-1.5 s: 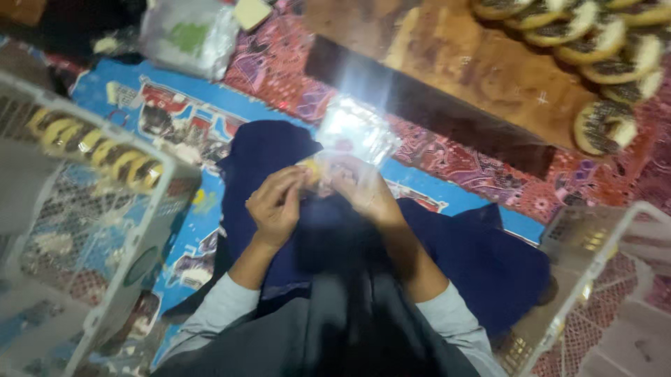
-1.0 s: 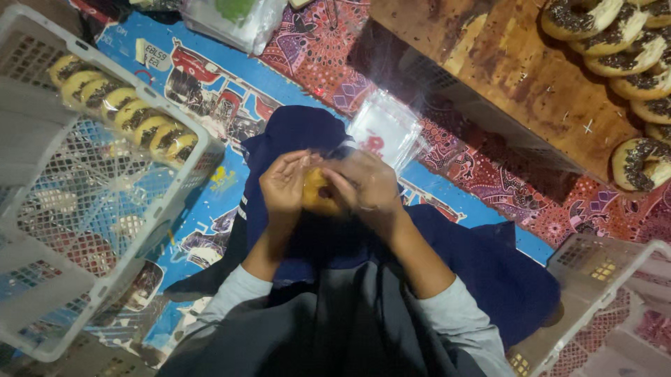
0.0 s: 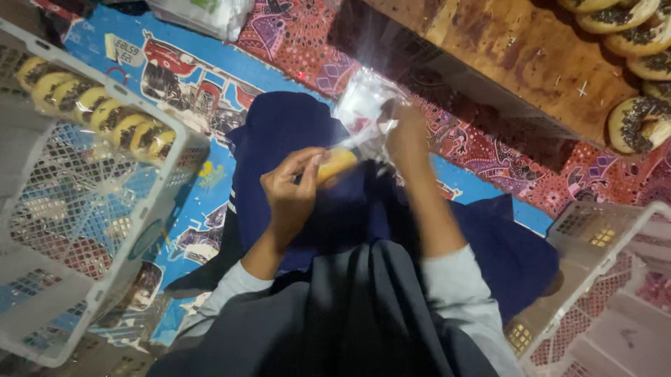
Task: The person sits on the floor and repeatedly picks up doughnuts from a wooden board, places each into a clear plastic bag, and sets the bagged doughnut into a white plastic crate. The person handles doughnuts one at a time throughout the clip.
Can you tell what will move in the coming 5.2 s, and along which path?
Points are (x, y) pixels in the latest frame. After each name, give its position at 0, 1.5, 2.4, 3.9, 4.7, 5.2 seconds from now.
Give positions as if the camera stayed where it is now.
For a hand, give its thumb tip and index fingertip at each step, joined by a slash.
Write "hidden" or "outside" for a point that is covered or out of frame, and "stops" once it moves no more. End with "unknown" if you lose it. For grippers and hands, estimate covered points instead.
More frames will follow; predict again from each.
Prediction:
sprinkled doughnut in clear bag: (335, 165) (342, 149) (449, 152) stops
chocolate and cheese doughnut: hidden hidden hidden outside (489, 29) (332, 139)
clear plastic bag with red logo: hidden hidden (397, 106) (452, 2) (488, 28) (339, 137)
left hand: (313, 157)/(316, 151) (316, 164)/(315, 169) (392, 117)/(393, 89) outside (467, 116)/(435, 70) (311, 134)/(320, 130)
right hand: (368, 135)/(374, 111) (412, 146)/(420, 135) (402, 111)/(402, 108) (543, 23)/outside (449, 73)/(514, 19) (345, 150)/(352, 130)

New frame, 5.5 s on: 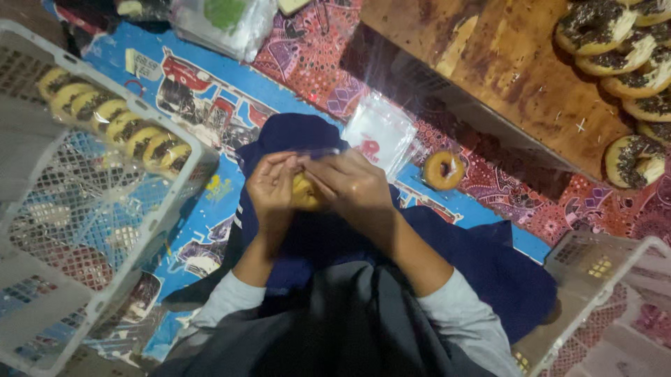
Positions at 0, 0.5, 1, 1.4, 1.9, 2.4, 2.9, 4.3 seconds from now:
chocolate and cheese doughnut: (306, 192) (322, 175) (315, 185) (312, 164) (311, 187) (425, 172) (453, 175) (453, 175)
chocolate and cheese doughnut: (594, 27) (594, 27) hidden hidden hidden hidden hidden (526, 93)
clear plastic bag with red logo: (308, 185) (323, 167) (315, 183) (314, 163) (311, 187) (422, 174) (451, 176) (451, 176)
clear plastic bag with red logo: hidden hidden hidden hidden hidden hidden (398, 143) (421, 46)
left hand: (292, 162)/(296, 155) (310, 179)/(311, 166) (292, 156)/(301, 156) (276, 155)/(281, 165) (282, 183)/(282, 195) (393, 157)/(393, 150) (402, 146)/(401, 133) (390, 33)/(424, 27)
right hand: (312, 185)/(309, 168) (363, 182)/(364, 147) (355, 162)/(343, 162) (348, 163)/(346, 146) (335, 172)/(341, 182) (443, 168)/(434, 168) (418, 141)/(426, 136) (509, 110)/(553, 71)

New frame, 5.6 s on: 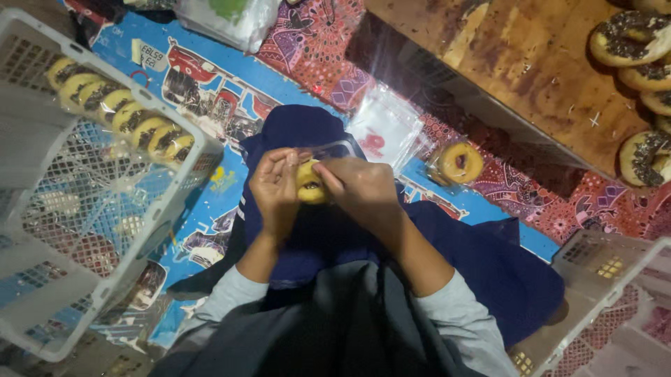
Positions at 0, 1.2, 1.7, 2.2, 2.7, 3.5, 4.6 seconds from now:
sprinkled doughnut in clear bag: hidden hidden hidden hidden (491, 186) (574, 316) (536, 372)
chocolate and cheese doughnut: (460, 162) (460, 162) (460, 162) (468, 174) (477, 191) (567, 326) outside
chocolate and cheese doughnut: (311, 181) (319, 153) (435, 172) (449, 173) (440, 187) (525, 317) outside
clear plastic bag with red logo: (457, 163) (457, 163) (457, 163) (468, 176) (484, 195) (587, 336) outside
clear plastic bag with red logo: (318, 171) (330, 153) (448, 172) (473, 176) (507, 208) (600, 353) outside
left hand: (293, 157)/(297, 153) (293, 157)/(291, 170) (419, 168)/(412, 168) (461, 170)/(446, 161) (454, 191)/(464, 163) (508, 252)/(505, 241) (451, 166)/(469, 163)
right hand: (317, 173)/(319, 168) (362, 153)/(359, 163) (453, 173)/(450, 165) (483, 176)/(473, 167) (530, 184)/(533, 176) (584, 361)/(559, 334) (528, 214)/(559, 199)

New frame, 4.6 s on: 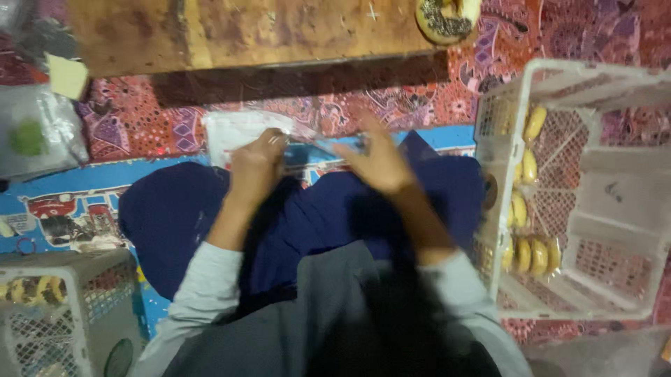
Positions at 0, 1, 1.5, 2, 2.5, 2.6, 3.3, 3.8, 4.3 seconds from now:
chocolate and cheese doughnut: hidden outside outside (240, 24) (191, 89) (170, 137) (171, 238) (189, 244) (188, 225)
clear plastic bag with red logo: (304, 141) (297, 38) outside (227, 16) (180, 89) (161, 141) (167, 238) (184, 241) (188, 225)
left hand: (277, 149)/(285, 137) (284, 37)/(289, 15) (183, 5)/outside (193, 30)/outside (256, 152)/(238, 126) (217, 172)/(201, 152) (170, 235)/(174, 226) (133, 233)/(169, 215) (175, 240)/(181, 257)
right hand: (356, 142)/(378, 107) (310, 80)/(300, 50) outside (251, 68)/outside (233, 109)/(233, 62) (220, 153)/(215, 125) (195, 198)/(177, 181) (214, 218)/(205, 214) (234, 212)/(241, 213)

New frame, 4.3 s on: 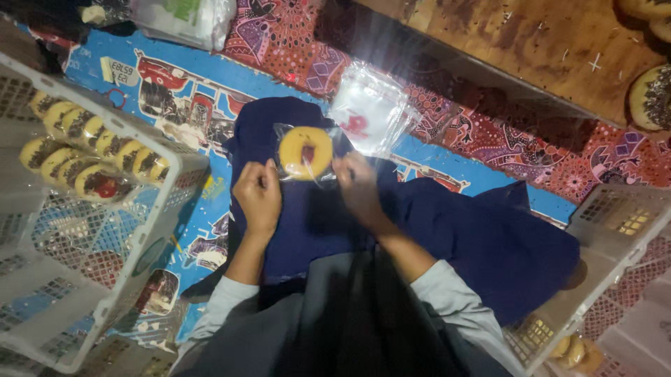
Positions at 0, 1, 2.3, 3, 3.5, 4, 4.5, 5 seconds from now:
chocolate and cheese doughnut: (306, 153) (446, 121) stops
chocolate and cheese doughnut: hidden hidden hidden outside (562, 11) outside (321, 123) (300, 153)
clear plastic bag with red logo: (307, 153) (445, 123) stops
clear plastic bag with red logo: hidden (380, 100) (566, 52) outside outside outside (326, 121) (298, 150)
left hand: (273, 157)/(269, 176) (397, 98)/(394, 82) (556, 115)/(564, 109) outside outside (520, 68)/(521, 38) (309, 115)/(313, 106) (282, 134)/(288, 129)
right hand: (336, 159)/(339, 164) (399, 100)/(394, 98) (548, 113)/(582, 65) (633, 7)/outside (532, 42)/outside (512, 43)/outside (343, 119)/(347, 107) (310, 117)/(304, 94)

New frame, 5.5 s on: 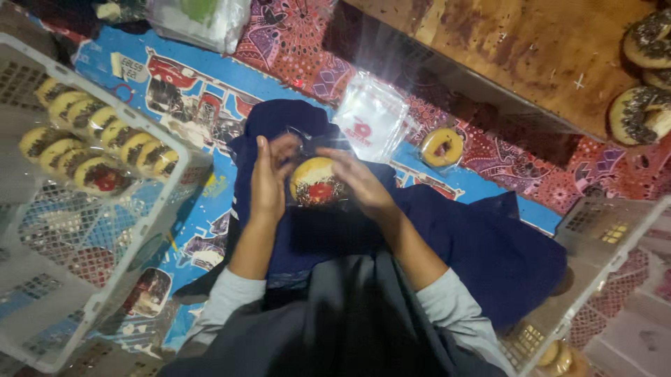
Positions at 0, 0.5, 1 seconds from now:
chocolate and cheese doughnut: (318, 183) (311, 162) (450, 156)
clear plastic bag with red logo: (317, 176) (312, 162) (447, 156)
left hand: (275, 139)/(284, 134) (285, 169)/(282, 182) (377, 113)/(387, 99)
right hand: (335, 166)/(321, 152) (343, 159)/(347, 171) (474, 146)/(486, 141)

